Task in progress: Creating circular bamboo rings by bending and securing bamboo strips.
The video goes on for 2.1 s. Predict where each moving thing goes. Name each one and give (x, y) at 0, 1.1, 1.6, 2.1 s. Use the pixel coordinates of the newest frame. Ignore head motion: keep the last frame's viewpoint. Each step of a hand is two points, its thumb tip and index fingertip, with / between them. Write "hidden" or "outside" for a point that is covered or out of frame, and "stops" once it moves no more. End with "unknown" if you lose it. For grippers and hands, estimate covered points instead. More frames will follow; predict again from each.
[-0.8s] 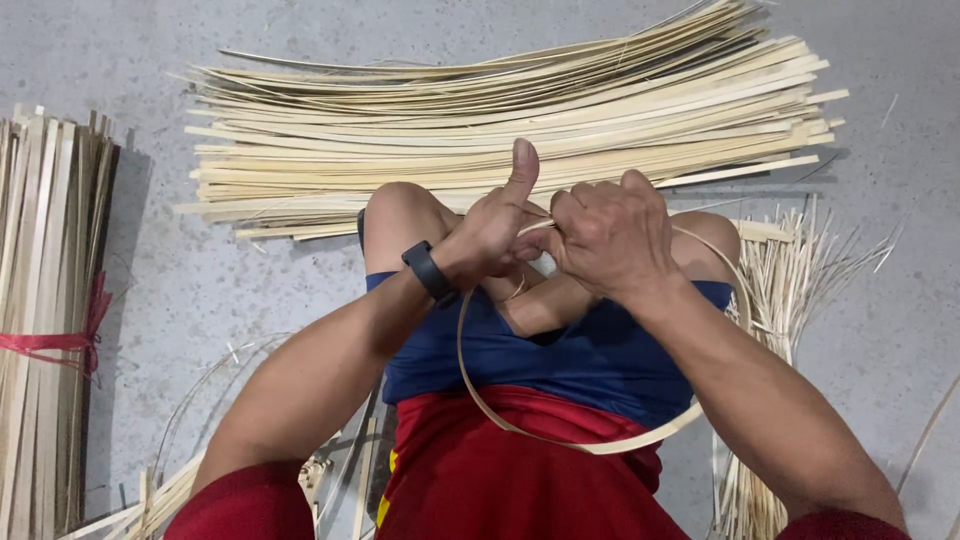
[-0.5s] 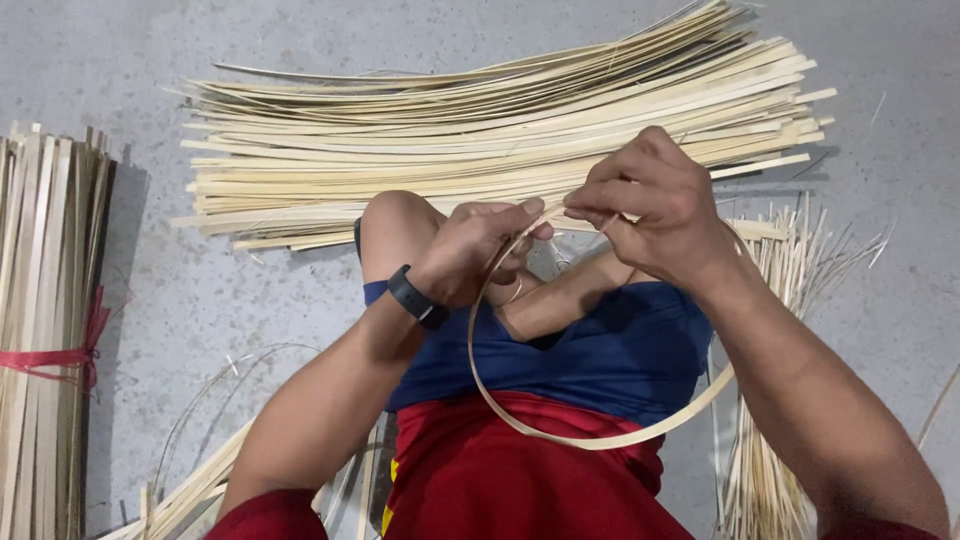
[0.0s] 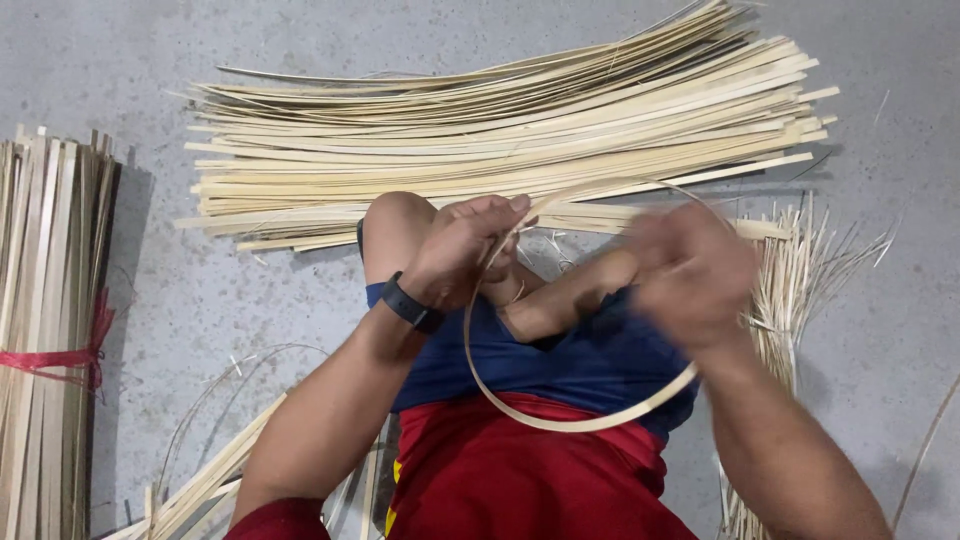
circular bamboo strip ring: (597, 306) (559, 209) (503, 232) hidden
left hand: (517, 197)/(519, 223) (417, 168)/(434, 203) (366, 180)/(396, 204) (476, 219)/(479, 196)
right hand: (626, 233)/(638, 232) (710, 175)/(666, 201) (612, 197)/(606, 195) (609, 179)/(594, 185)

